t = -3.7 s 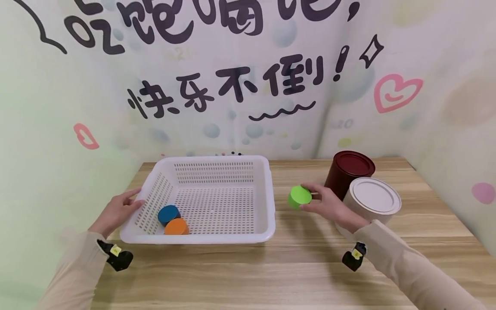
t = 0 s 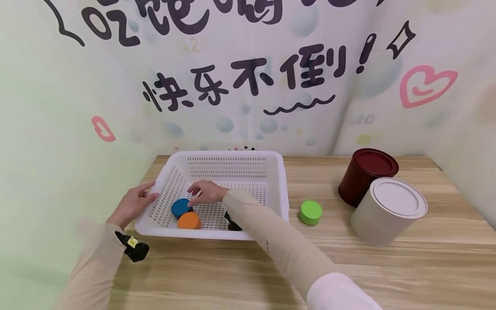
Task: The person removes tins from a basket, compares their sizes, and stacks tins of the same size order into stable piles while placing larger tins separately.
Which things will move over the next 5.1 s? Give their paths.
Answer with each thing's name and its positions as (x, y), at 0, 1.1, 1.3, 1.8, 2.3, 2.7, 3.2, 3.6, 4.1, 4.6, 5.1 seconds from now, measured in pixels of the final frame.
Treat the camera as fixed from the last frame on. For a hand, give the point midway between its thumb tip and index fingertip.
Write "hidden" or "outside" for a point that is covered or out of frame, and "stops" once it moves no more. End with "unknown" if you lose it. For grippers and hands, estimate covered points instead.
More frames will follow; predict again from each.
small blue tin: (181, 208) (179, 211) (179, 211) (182, 211) (185, 208) (188, 207) (192, 206) (192, 206) (198, 202) (197, 201) (199, 189)
right hand: (187, 198) (184, 206) (179, 208) (183, 207) (183, 204) (184, 205) (189, 201) (192, 202) (196, 200) (195, 201) (197, 188)

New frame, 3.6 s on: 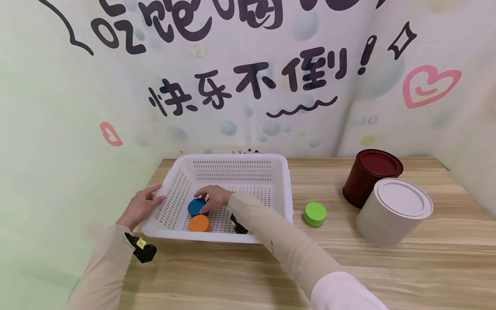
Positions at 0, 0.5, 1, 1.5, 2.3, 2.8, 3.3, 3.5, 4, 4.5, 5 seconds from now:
small blue tin: (197, 208) (202, 204) (202, 203) (203, 191) (260, 181) (302, 185) (316, 201) (317, 204) stops
right hand: (196, 204) (200, 202) (200, 203) (201, 190) (256, 180) (299, 182) (314, 197) (315, 200) (316, 203) (318, 201) (315, 177)

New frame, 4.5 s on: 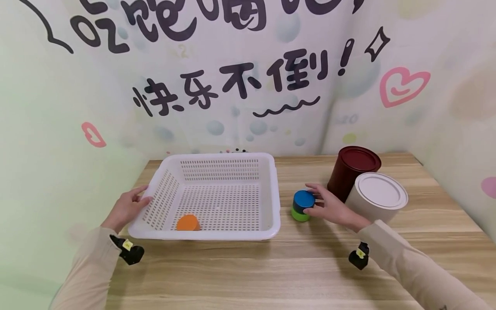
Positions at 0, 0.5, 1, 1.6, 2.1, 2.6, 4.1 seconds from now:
right hand: (303, 196) (300, 174) (267, 144) (223, 151) (202, 170) (188, 206) (188, 216)

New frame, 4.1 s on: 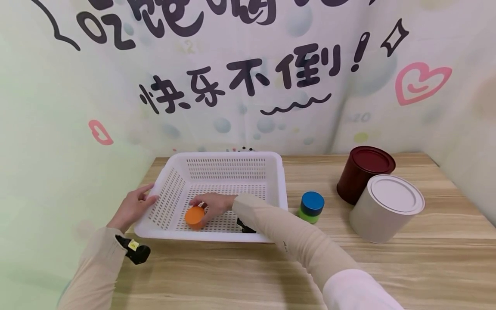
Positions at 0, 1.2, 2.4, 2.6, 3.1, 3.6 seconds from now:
small orange tin: (195, 218) (200, 211) (245, 184) (273, 183) (310, 190) (314, 194)
right hand: (194, 215) (198, 210) (240, 185) (268, 182) (304, 186) (309, 190)

